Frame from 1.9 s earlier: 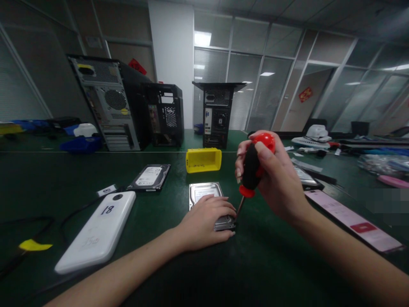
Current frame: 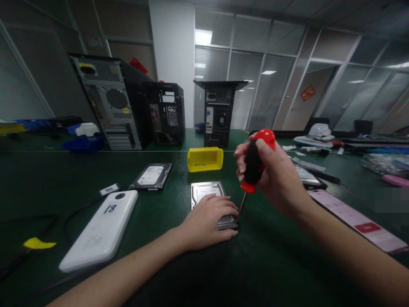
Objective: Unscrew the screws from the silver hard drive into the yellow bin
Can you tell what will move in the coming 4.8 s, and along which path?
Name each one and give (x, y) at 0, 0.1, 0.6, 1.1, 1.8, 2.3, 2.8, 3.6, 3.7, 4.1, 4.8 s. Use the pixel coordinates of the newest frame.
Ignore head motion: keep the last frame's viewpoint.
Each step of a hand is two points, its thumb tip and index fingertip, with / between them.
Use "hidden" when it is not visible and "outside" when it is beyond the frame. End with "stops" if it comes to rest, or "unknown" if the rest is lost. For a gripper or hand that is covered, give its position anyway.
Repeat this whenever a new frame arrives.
right hand: (257, 143)/(250, 142) (253, 147)/(251, 144) (262, 141)/(248, 142) (259, 145)/(255, 143) (256, 146)/(255, 144) (264, 144)/(250, 145) (271, 137)/(245, 139) (274, 135)/(244, 140) (272, 136)/(245, 142) (258, 145)/(255, 149) (281, 131)/(248, 142)

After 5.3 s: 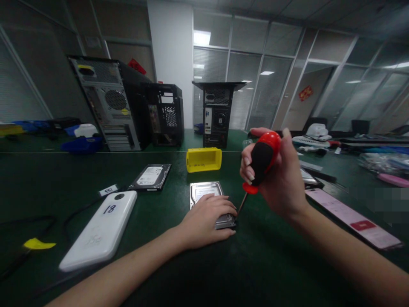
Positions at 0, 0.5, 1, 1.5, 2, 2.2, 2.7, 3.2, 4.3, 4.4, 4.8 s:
right hand: (278, 132)/(254, 135) (263, 137)/(255, 142) (264, 136)/(255, 146) (285, 130)/(247, 134) (262, 143)/(253, 143) (275, 133)/(248, 135) (261, 138)/(251, 140) (280, 128)/(245, 138) (254, 145)/(246, 146) (250, 148)/(251, 147) (278, 134)/(244, 143)

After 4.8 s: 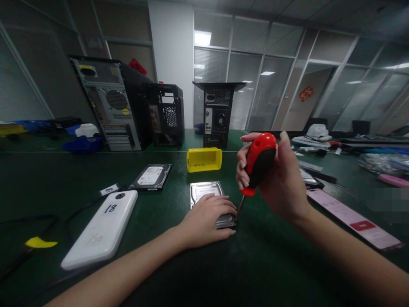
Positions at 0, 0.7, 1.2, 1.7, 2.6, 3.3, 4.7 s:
right hand: (278, 134)/(245, 143) (270, 138)/(252, 139) (252, 147)/(253, 146) (266, 139)/(246, 141) (248, 153)/(250, 148) (256, 147)/(251, 149) (263, 140)/(246, 146)

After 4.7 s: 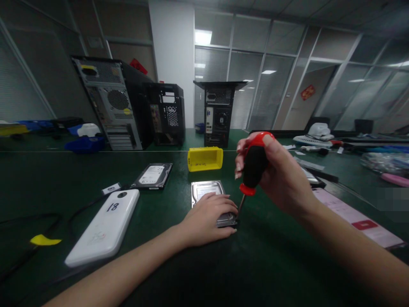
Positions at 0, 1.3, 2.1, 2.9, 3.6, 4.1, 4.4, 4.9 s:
right hand: (264, 139)/(247, 144) (266, 138)/(250, 142) (270, 137)/(252, 146) (259, 142)/(253, 142) (266, 137)/(248, 144) (253, 150)/(253, 147) (275, 131)/(247, 146) (261, 142)/(251, 149)

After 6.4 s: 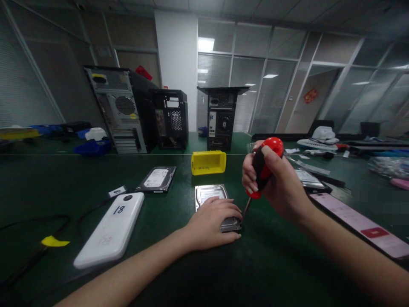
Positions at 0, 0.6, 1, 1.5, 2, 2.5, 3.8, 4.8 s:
red and black screwdriver: (262, 174) (263, 174) (264, 172) (263, 171) (269, 172) (265, 165) (265, 167) (259, 167)
left hand: (241, 240)/(244, 224) (184, 234)/(188, 223) (182, 239)/(189, 241) (185, 203)/(188, 204) (209, 163)/(209, 164) (206, 163)/(208, 166) (206, 162)/(206, 162) (207, 170)/(208, 171)
right hand: (261, 149)/(253, 151) (262, 148)/(251, 156) (265, 144)/(253, 154) (265, 144)/(253, 154) (265, 148)/(252, 154) (268, 140)/(256, 152) (268, 141)/(255, 148) (264, 146)/(249, 143)

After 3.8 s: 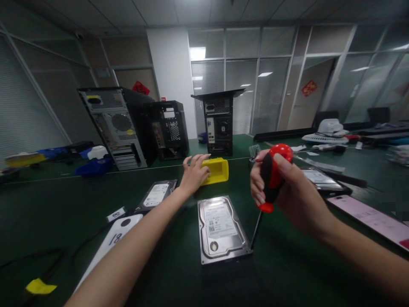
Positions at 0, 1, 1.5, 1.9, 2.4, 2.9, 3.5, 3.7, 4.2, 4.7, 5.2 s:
red and black screwdriver: (272, 185) (266, 185) (267, 183) (265, 183) (262, 184) (262, 184) (261, 185) (262, 186) (259, 189) (257, 192) (266, 197)
left hand: (208, 172)/(208, 173) (209, 181)/(211, 181) (210, 180)/(208, 176) stops
right hand: (273, 154)/(258, 161) (268, 160)/(249, 156) (272, 160)/(252, 156) (267, 159)/(250, 155) (267, 159)/(249, 156) (267, 158)/(249, 156) (264, 160)/(249, 156) (259, 167)/(253, 161) (245, 183)/(242, 175) (244, 190)/(240, 186) (251, 195)/(247, 194)

